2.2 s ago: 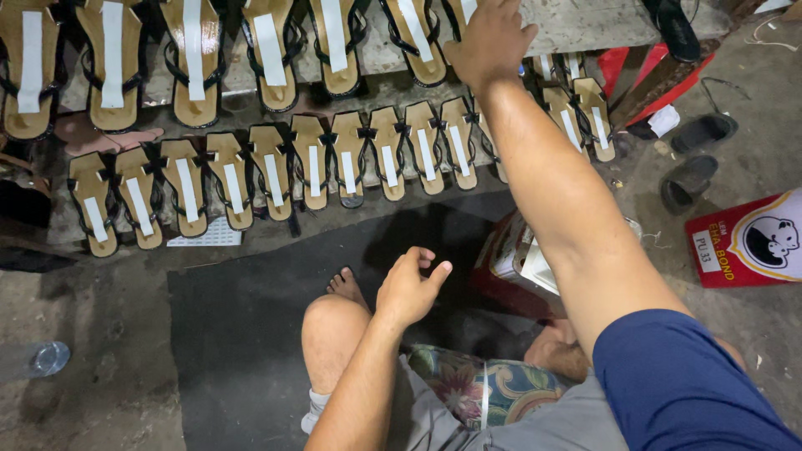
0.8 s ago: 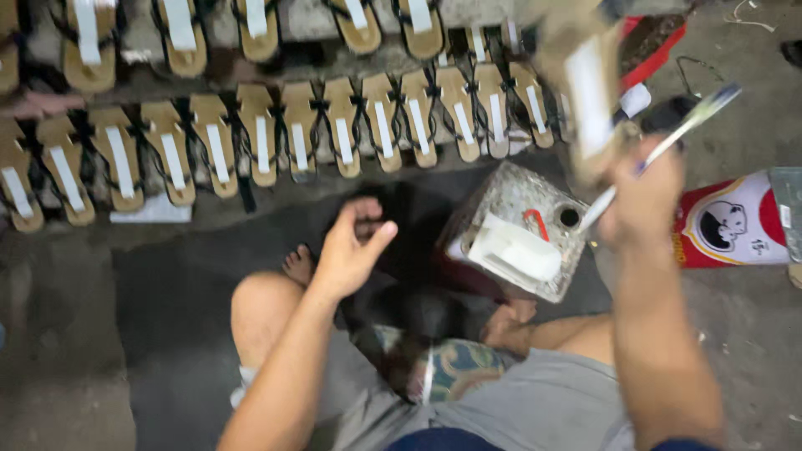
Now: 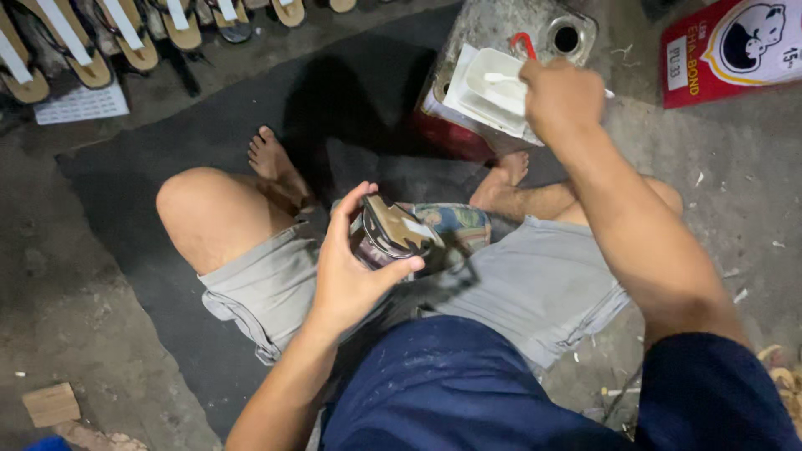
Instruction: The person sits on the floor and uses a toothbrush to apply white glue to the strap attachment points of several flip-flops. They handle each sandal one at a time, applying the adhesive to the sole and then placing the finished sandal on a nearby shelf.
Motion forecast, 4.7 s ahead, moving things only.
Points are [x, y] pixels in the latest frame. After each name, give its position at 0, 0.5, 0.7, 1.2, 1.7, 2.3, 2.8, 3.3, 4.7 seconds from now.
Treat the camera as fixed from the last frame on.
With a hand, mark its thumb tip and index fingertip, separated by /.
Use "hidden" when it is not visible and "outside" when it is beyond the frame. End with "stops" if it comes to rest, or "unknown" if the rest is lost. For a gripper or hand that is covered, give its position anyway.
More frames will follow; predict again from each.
white and blue toothbrush: [551, 86] [568, 172] [480, 238] [450, 238] [452, 268] [448, 267] [452, 278] [454, 270] [443, 250]
tan-soled sandal with black straps: [399, 231] [383, 207] [399, 205] [394, 218] [398, 223] [415, 246] [411, 250] [412, 269] [384, 296]
left hand: [415, 264]/[366, 190] [411, 245]/[357, 198] [417, 260]/[381, 228] [421, 277]/[390, 252] [422, 279]/[387, 261] [427, 303]/[388, 248] [430, 314]/[380, 234] [429, 334]/[395, 229] [358, 269]/[379, 204]
right hand: [532, 86]/[527, 79] [562, 182]/[559, 169] [484, 241]/[482, 225] [453, 246]/[455, 235] [457, 269]/[459, 258] [458, 269]/[459, 257] [461, 273]/[463, 261] [465, 266]/[467, 253] [456, 250]/[457, 238]

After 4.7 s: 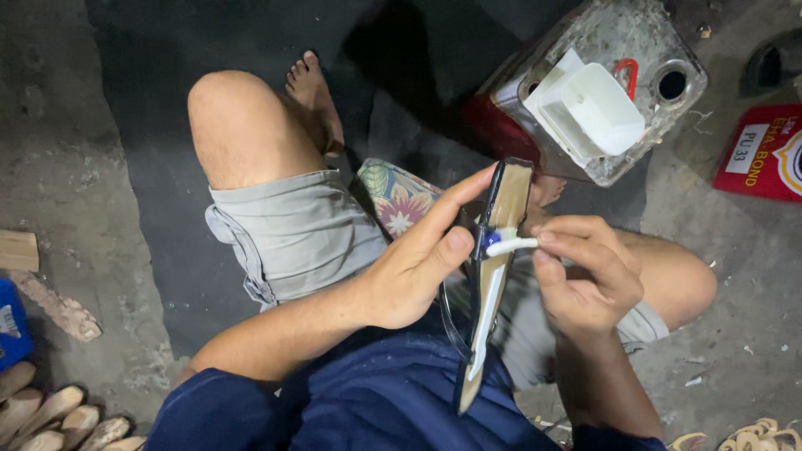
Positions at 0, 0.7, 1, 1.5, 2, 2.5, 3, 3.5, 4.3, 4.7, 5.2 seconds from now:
white and blue toothbrush: [526, 243] [532, 260] [534, 258] [543, 212] [561, 270] [555, 177] [656, 119] [588, 212] [534, 232] [518, 289] [516, 312]
tan-soled sandal with black straps: [491, 276] [484, 272] [486, 275] [478, 283] [453, 174] [460, 114] [447, 166] [514, 194] [522, 189] [522, 207] [517, 238]
left hand: [464, 236]/[492, 173] [461, 226]/[484, 163] [463, 230]/[488, 168] [439, 217]/[474, 175] [363, 144]/[393, 88] [416, 171]/[465, 147] [415, 174]/[460, 182] [469, 205]/[507, 205] [469, 238]/[506, 188] [464, 279]/[508, 201] [460, 310]/[502, 212]
right hand: [538, 248]/[549, 237] [553, 263]/[560, 256] [555, 260]/[561, 252] [546, 232]/[554, 224] [499, 286]/[500, 257] [564, 203]/[565, 185] [645, 119]/[642, 108] [587, 217]/[595, 202] [547, 238]/[554, 230] [532, 293]/[541, 286] [529, 315]/[537, 311]

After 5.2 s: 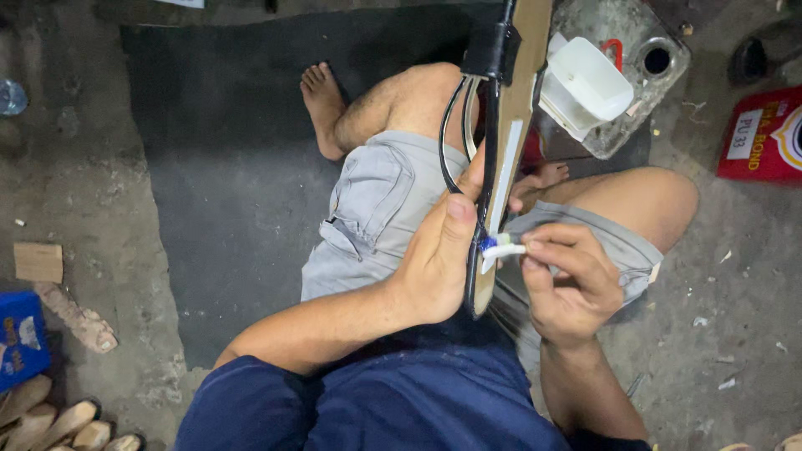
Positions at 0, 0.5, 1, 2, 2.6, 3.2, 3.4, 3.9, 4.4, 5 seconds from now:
white and blue toothbrush: [516, 249] [515, 248] [514, 245] [579, 267] [639, 169] [650, 113] [640, 168] [504, 226] [493, 249] [510, 239]
tan-soled sandal with black straps: [508, 144] [488, 130] [506, 137] [510, 161] [501, 187] [463, 162] [454, 152] [475, 168] [478, 166] [491, 197]
left hand: [461, 201]/[494, 137] [451, 201]/[477, 129] [467, 185]/[498, 129] [480, 188]/[487, 153] [503, 199]/[490, 165] [463, 188]/[448, 155] [452, 187]/[436, 160] [465, 210]/[451, 220] [463, 211]/[451, 199] [481, 237]/[470, 182]
right hand: [528, 252]/[536, 245] [532, 255]/[533, 244] [526, 255]/[534, 247] [534, 219]/[562, 217] [599, 173]/[613, 163] [645, 119]/[648, 112] [638, 172]/[639, 168] [504, 238]/[507, 224] [502, 252]/[507, 242] [517, 242]/[522, 232]

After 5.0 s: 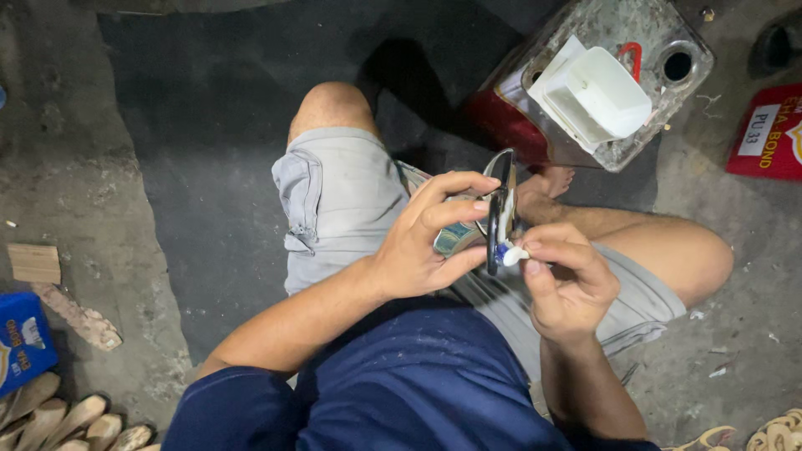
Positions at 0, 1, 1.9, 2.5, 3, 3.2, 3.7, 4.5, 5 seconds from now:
white and blue toothbrush: [520, 254] [569, 182] [547, 222] [556, 262] [646, 76] [668, 94] [540, 221] [525, 209] [509, 242]
tan-soled sandal with black straps: [501, 215] [488, 252] [482, 260] [477, 250] [455, 235] [454, 227] [471, 234] [481, 242] [483, 225]
left hand: [489, 253]/[481, 204] [472, 239]/[503, 172] [475, 237]/[512, 165] [462, 212]/[492, 151] [440, 182]/[456, 187] [435, 174]/[453, 184] [455, 183]/[473, 194] [465, 195]/[485, 207] [466, 182]/[483, 191]
right hand: [527, 258]/[533, 248] [576, 196]/[588, 183] [557, 227]/[572, 215] [578, 247]/[582, 235] [636, 79]/[638, 72] [668, 103]/[671, 94] [548, 226]/[548, 213] [536, 218]/[542, 208] [520, 247]/[523, 236]

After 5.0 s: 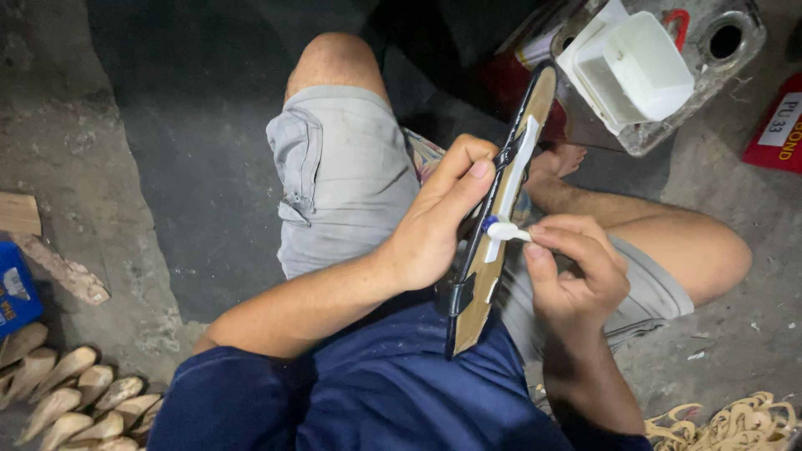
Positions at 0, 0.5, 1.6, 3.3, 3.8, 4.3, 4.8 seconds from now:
white and blue toothbrush: [521, 234] [508, 264] [592, 349] hidden hidden hidden hidden
tan-soled sandal with black straps: [499, 215] [491, 207] [487, 226] outside outside outside outside
left hand: [485, 167]/[502, 179] [479, 163]/[498, 177] [475, 160]/[503, 181] [473, 111]/[473, 131] [473, 109]/[472, 130] [474, 120]/[472, 134] [486, 112]/[472, 141]
right hand: [533, 241]/[538, 230] [520, 262]/[525, 253] [566, 324]/[565, 298] outside outside outside unknown

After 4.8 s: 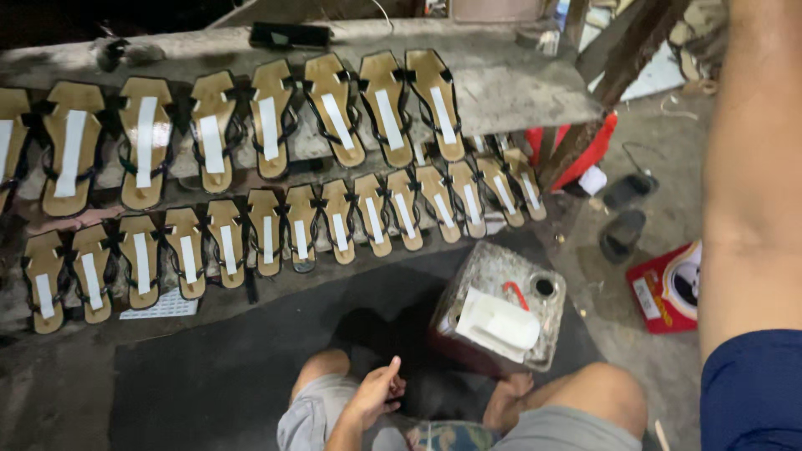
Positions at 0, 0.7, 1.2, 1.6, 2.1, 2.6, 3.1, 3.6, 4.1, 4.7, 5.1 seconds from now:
white and blue toothbrush: hidden [657, 293] [498, 446] [527, 314] [511, 301] [462, 426] [464, 433] [467, 439] outside outside outside
tan-soled sandal with black straps: hidden [539, 226] [419, 399] [380, 402] [400, 403] [425, 400] [421, 407] [424, 412] [425, 415] [438, 445] outside
left hand: [399, 356]/[400, 380] [382, 346]/[385, 307] [390, 421]/[388, 362] [390, 441]/[350, 383] [416, 444]/[381, 392] outside/[411, 422] outside/[415, 435] outside/[416, 446] outside/[416, 439] outside/[416, 436] outside/[414, 437]
right hand: [681, 53]/[695, 52] [619, 302]/[628, 301] [486, 445]/[491, 448] [527, 319]/[529, 311] [516, 307]/[510, 298] [470, 437]/[468, 421] [469, 434]/[470, 425] [471, 445]/[470, 434] outside stops

